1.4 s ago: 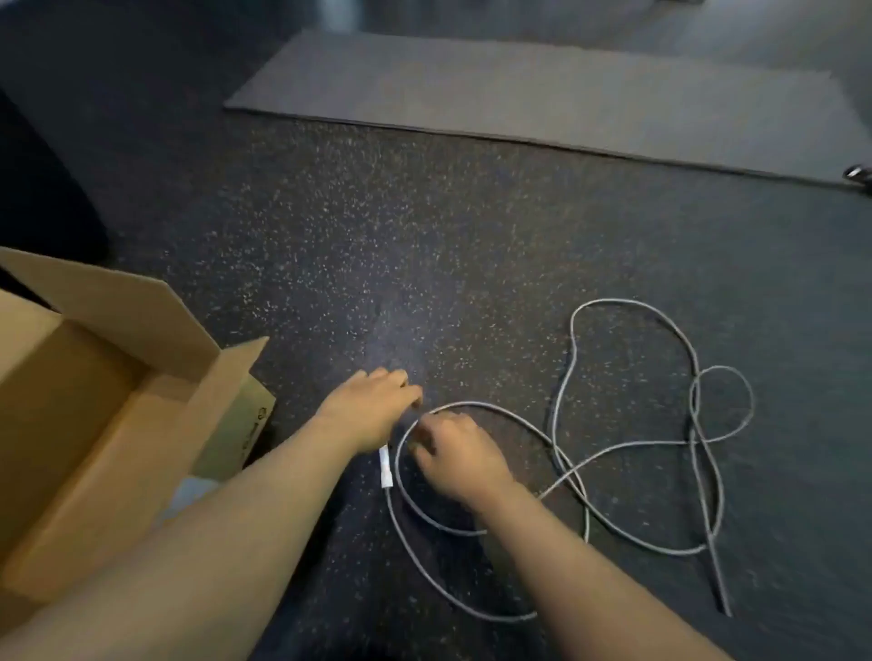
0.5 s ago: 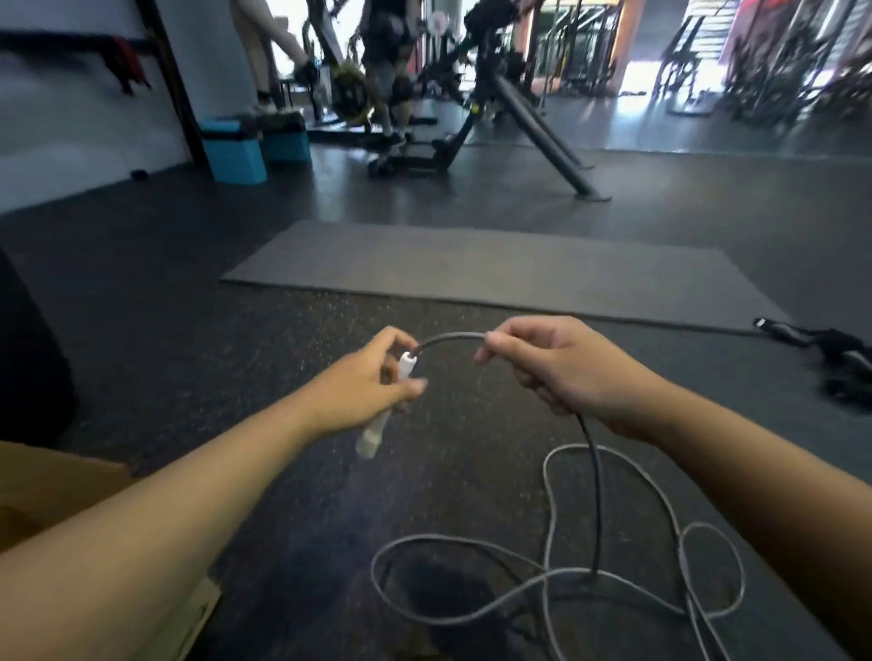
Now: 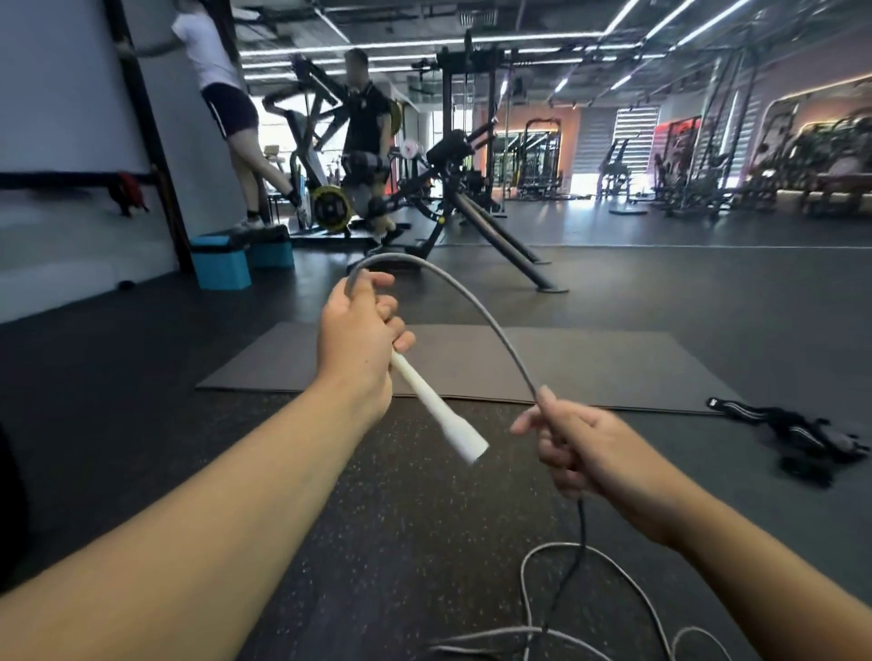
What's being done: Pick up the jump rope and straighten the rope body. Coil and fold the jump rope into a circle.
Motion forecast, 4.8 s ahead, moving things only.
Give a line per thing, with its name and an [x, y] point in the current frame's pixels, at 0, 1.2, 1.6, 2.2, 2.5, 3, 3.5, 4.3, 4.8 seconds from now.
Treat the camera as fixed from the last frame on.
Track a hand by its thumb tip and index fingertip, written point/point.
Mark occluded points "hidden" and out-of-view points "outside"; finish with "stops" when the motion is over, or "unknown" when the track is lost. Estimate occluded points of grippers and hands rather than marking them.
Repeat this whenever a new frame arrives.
gray jump rope with white handle: [477, 368] [501, 507] [487, 367] [500, 336] [510, 386] [481, 348] [519, 297] [517, 330] [527, 386]
left hand: [365, 277]/[393, 284] [542, 358]/[525, 410] [396, 244]/[426, 280] [447, 319]/[442, 346] [572, 308]/[548, 297] [485, 224]/[459, 268] [423, 206]/[447, 239] [442, 345]/[438, 347] [522, 336]/[595, 261]
right hand: [538, 391]/[515, 433] [539, 387]/[525, 347] [610, 379]/[620, 415] [582, 312]/[575, 340] [549, 306]/[553, 340] [616, 363]/[626, 411] [583, 426]/[554, 401] [549, 280]/[580, 336] [512, 349]/[522, 352]

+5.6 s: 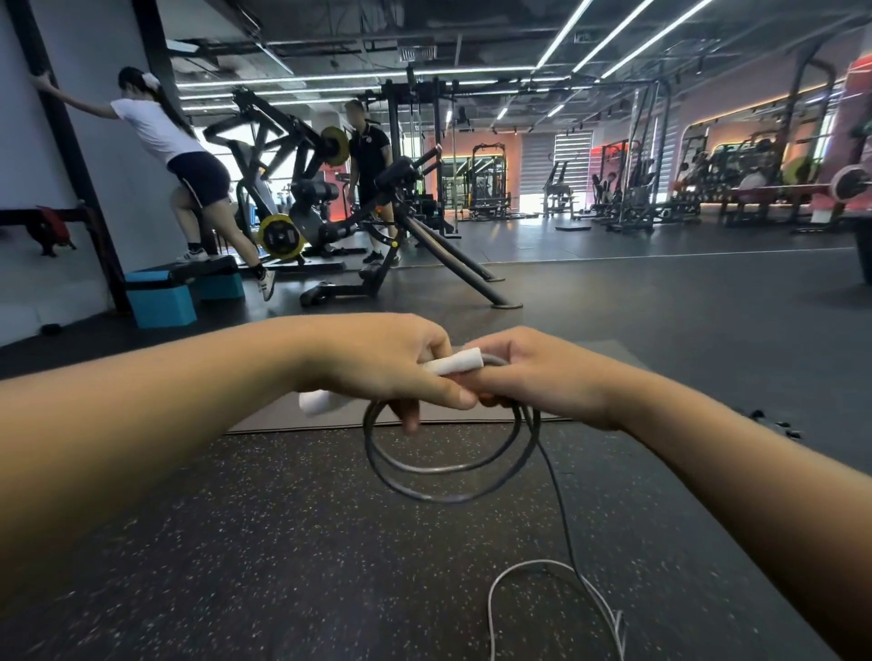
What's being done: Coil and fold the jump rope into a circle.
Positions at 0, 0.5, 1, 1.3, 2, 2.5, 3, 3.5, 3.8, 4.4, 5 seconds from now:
gray jump rope with white handle: [450, 425] [381, 364] [395, 305] [404, 299] [456, 408] [463, 409] [496, 426] [450, 434] [341, 387] [414, 296] [444, 286]
left hand: [482, 398]/[456, 384] [360, 283]/[353, 322] [335, 303]/[370, 324] [389, 334]/[425, 354] [517, 316]/[485, 330] [445, 300]/[439, 325] [460, 402]/[459, 396] [479, 374]/[434, 401] [349, 357]/[309, 379] [391, 294]/[419, 317] [457, 311]/[459, 321]
right hand: [449, 382]/[446, 396] [525, 376]/[573, 409] [423, 386]/[400, 390] [452, 334]/[431, 348] [472, 365]/[493, 373] [462, 366]/[484, 380] [463, 384]/[474, 396] [476, 379]/[491, 384] [567, 334]/[620, 351] [437, 316]/[419, 339] [472, 310]/[454, 332]

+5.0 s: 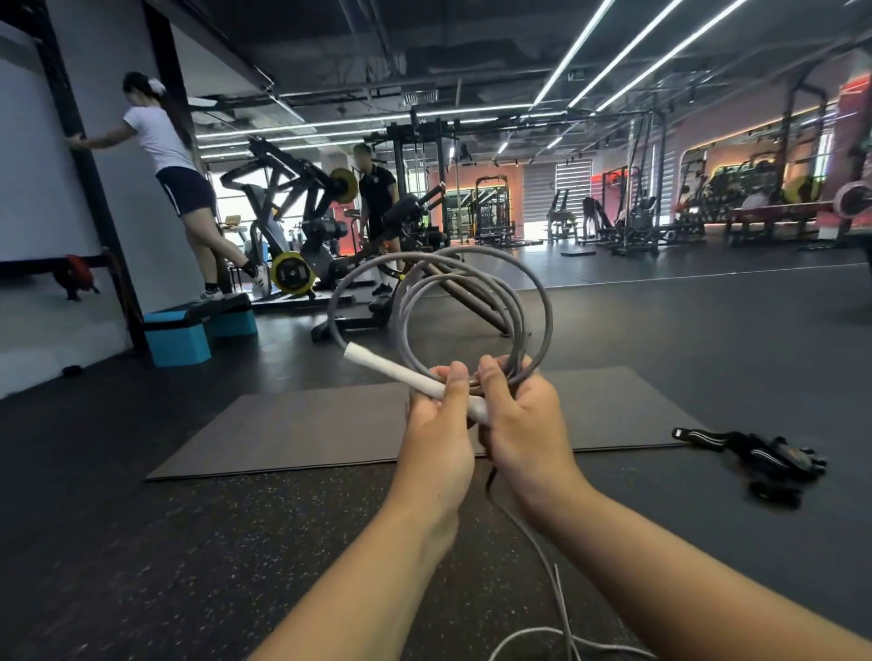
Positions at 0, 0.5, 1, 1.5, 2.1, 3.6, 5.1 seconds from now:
gray jump rope with white handle: [450, 334] [455, 415] [451, 451] [458, 453] [431, 429] [451, 354] [419, 396]
left hand: [463, 359]/[465, 366] [492, 403]/[488, 274] [480, 411]/[478, 393] [515, 356]/[487, 350] [500, 368]/[478, 387] [362, 319]/[390, 329] [387, 286]/[369, 341]
right hand: [477, 356]/[461, 377] [486, 360]/[504, 363] [481, 388]/[506, 384] [487, 383]/[512, 371] [441, 391]/[464, 228] [477, 336]/[449, 355] [554, 342]/[589, 374]

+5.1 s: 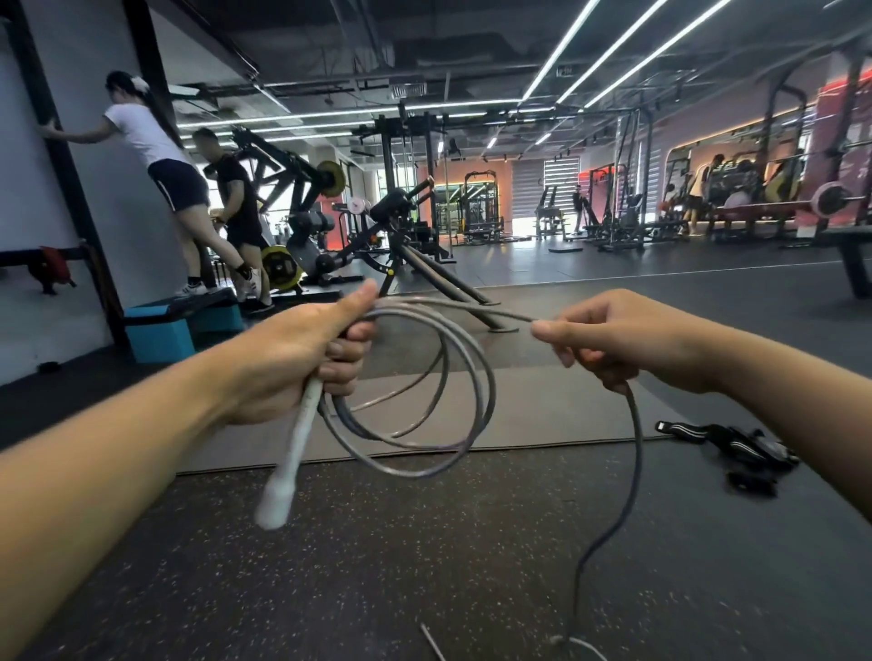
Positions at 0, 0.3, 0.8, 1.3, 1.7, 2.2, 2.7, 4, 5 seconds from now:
gray jump rope with white handle: [402, 388] [411, 318] [445, 301] [414, 272] [405, 288] [469, 423] [464, 434] [422, 270] [447, 434]
left hand: [369, 278]/[350, 333] [301, 263]/[330, 311] [351, 249]/[363, 300] [314, 279]/[351, 317] [410, 325]/[426, 341] [449, 345]/[540, 243] [451, 379]/[437, 385] [444, 310]/[449, 333] [462, 361]/[466, 355]
right hand: [537, 335]/[571, 366] [539, 370]/[521, 397] [504, 346]/[471, 357] [423, 380]/[419, 356] [466, 275]/[454, 296] [454, 353]/[451, 351] [471, 342]/[498, 373] [450, 305]/[445, 336] [459, 359]/[484, 349]

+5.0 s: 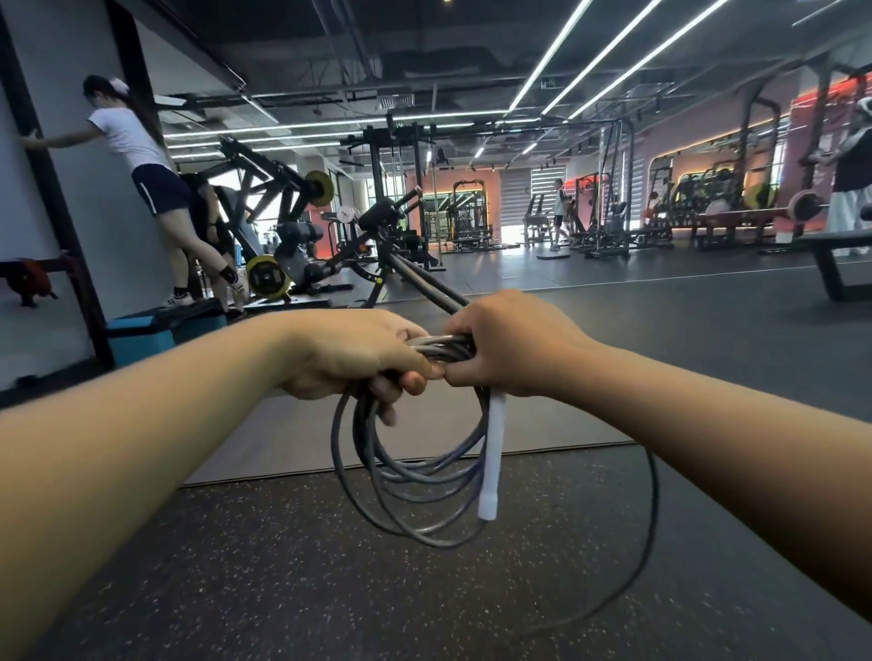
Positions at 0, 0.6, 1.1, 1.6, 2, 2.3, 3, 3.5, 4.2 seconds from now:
gray jump rope with white handle: [425, 443] [447, 455] [374, 402] [420, 354] [442, 384] [434, 398] [372, 333] [400, 313] [409, 408]
left hand: [439, 371]/[443, 365] [509, 378]/[485, 377] [371, 307]/[389, 317] [347, 291]/[356, 305] [379, 351]/[305, 312] [461, 379]/[458, 352] [309, 271]/[315, 316] [339, 317]/[387, 349] [413, 330]/[491, 222]
right hand: [437, 368]/[461, 358] [422, 254]/[433, 272] [523, 322]/[527, 359] [448, 329]/[435, 354] [442, 325]/[467, 349] [412, 341]/[435, 363] [499, 337]/[480, 377] [407, 361]/[401, 353] [418, 333]/[420, 325]

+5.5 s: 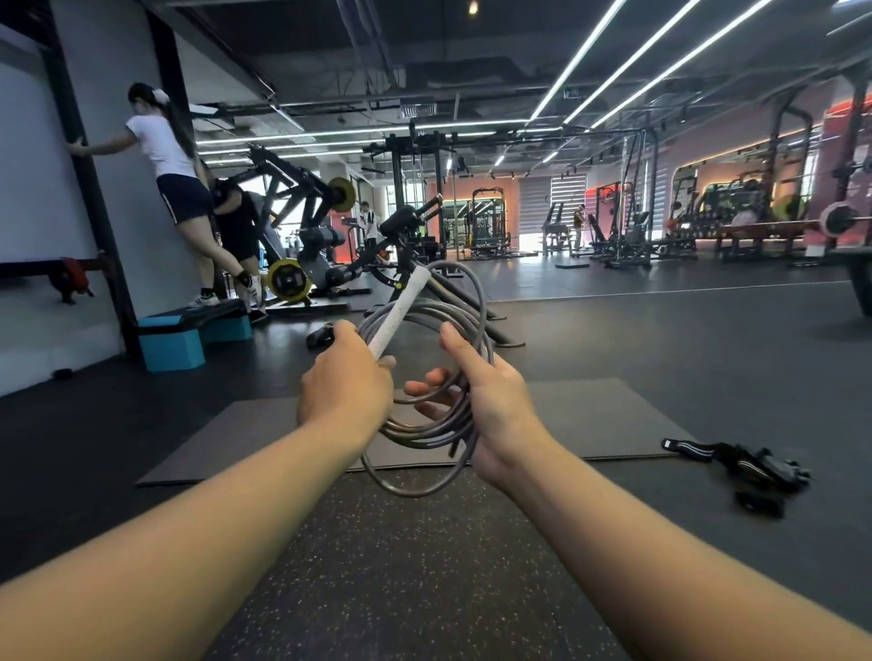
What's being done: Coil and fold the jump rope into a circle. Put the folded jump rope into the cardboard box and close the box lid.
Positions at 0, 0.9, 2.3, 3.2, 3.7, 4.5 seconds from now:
gray jump rope with white handle: [425, 379] outside outside outside stops
left hand: [387, 353]/[361, 350] outside outside outside outside outside
right hand: [441, 329]/[434, 346] [15, 360]/[26, 352] outside outside outside outside

